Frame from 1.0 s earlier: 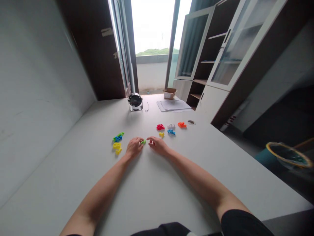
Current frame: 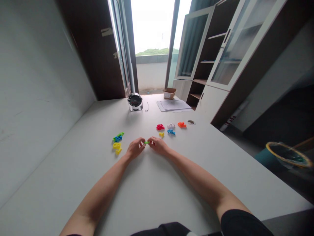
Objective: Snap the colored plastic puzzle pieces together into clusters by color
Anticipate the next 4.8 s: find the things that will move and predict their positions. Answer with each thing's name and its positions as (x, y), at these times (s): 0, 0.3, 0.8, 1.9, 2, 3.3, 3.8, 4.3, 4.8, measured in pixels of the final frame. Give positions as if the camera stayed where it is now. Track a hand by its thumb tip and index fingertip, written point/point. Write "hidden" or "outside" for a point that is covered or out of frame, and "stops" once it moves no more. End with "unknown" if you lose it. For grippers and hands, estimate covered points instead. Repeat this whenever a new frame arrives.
slim green plastic puzzle piece: (146, 143) (146, 143) (146, 142) (146, 143) (146, 143) (167, 128) (173, 127) (169, 128) (167, 130)
right hand: (150, 144)/(148, 143) (150, 144)/(148, 144) (149, 144)/(148, 143) (149, 145)/(149, 145) (149, 145)/(149, 145) (169, 130)/(169, 130) (174, 129)/(175, 129) (171, 130)/(171, 131) (169, 131)/(169, 131)

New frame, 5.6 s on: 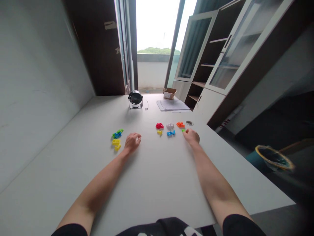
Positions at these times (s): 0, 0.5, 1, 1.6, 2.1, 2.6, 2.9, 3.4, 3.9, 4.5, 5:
green plastic puzzle piece: (121, 130) (121, 130) (131, 135) (139, 138) (139, 139) (145, 138) (150, 139) (150, 138) (149, 139) stops
left hand: (140, 139)/(142, 139) (121, 132)/(120, 127) (130, 136)/(131, 135) (137, 140)/(142, 135) (137, 140)/(141, 137) (142, 140)/(146, 136) (150, 141)/(147, 136) (148, 137)/(147, 136) (149, 139)/(149, 136) (148, 141)/(149, 136) (147, 138)/(147, 138)
right hand: (185, 133)/(186, 133) (182, 129)/(181, 128) (148, 146)/(147, 146) (151, 141)/(150, 143) (151, 142)/(150, 143) (151, 141)/(150, 138) (152, 140)/(149, 137) (153, 140)/(151, 138) (151, 140)/(149, 140) (151, 139)/(152, 144) (150, 140)/(150, 137)

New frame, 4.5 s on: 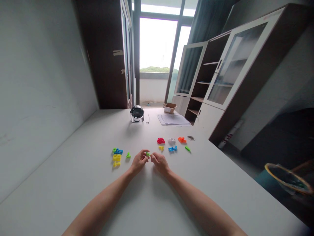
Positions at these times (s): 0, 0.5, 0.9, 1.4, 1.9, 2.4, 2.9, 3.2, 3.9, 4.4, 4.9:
left hand: (149, 157)/(150, 153) (148, 154)/(148, 154) (148, 155)/(148, 154) (148, 158)/(149, 153) (148, 158)/(150, 154) (147, 155)/(148, 158) (147, 155)/(147, 158) (146, 154)/(147, 158) (146, 155)/(147, 154) (144, 154)/(146, 152) (147, 157)/(149, 153)
right hand: (152, 155)/(152, 161) (151, 157)/(150, 153) (152, 156)/(150, 155) (152, 155)/(152, 157) (152, 155)/(152, 159) (149, 158)/(149, 157) (149, 158)/(149, 157) (150, 157)/(150, 156) (153, 157)/(153, 155) (150, 156)/(150, 151) (151, 155)/(150, 154)

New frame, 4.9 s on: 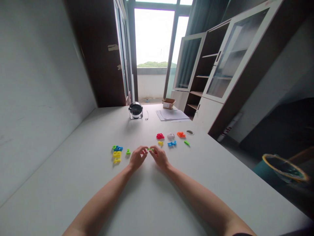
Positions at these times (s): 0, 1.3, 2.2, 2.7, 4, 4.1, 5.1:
green plastic puzzle piece: (151, 150) (148, 150) (172, 133) (189, 142) (189, 142) (190, 142) hidden
left hand: (146, 152)/(149, 149) (145, 150)/(146, 154) (146, 151)/(147, 155) (147, 154)/(148, 157) (148, 155)/(149, 157) (148, 155)/(149, 157) (143, 152)/(144, 152)
right hand: (150, 151)/(150, 150) (151, 152)/(149, 148) (174, 135)/(174, 134) (192, 143)/(193, 143) (188, 143)/(188, 142) (188, 143)/(188, 141) (187, 139)/(187, 138)

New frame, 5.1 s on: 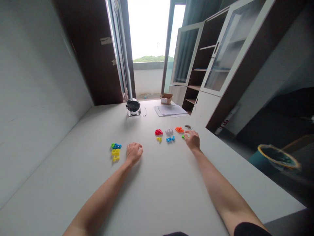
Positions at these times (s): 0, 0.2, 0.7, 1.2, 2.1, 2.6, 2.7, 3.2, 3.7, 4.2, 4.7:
green plastic puzzle piece: hidden hidden (139, 146) (142, 149) (146, 149) stops
right hand: (186, 134)/(185, 133) (174, 132)/(173, 132) (150, 151)/(148, 153) (149, 153)/(147, 153) (149, 151)/(147, 150) (151, 151)/(147, 148) (150, 151)/(147, 147) (149, 151)/(147, 150) (150, 150)/(148, 150) (149, 150)/(148, 146) (149, 151)/(148, 147)

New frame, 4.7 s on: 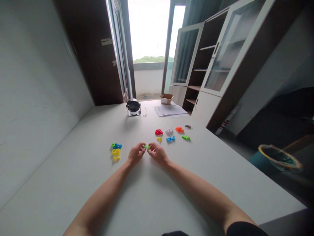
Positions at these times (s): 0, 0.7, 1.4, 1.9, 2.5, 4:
green plastic puzzle piece: (147, 147) (148, 145) (147, 148) (148, 147) (147, 147) (188, 138)
left hand: (145, 149)/(146, 146) (146, 148)/(146, 147) (145, 148)/(145, 154) (146, 150)/(147, 148) stops
right hand: (149, 151)/(149, 147) (150, 148)/(149, 145) (149, 149)/(147, 146) (150, 148)/(150, 150) (149, 149)/(149, 146) (187, 140)/(189, 137)

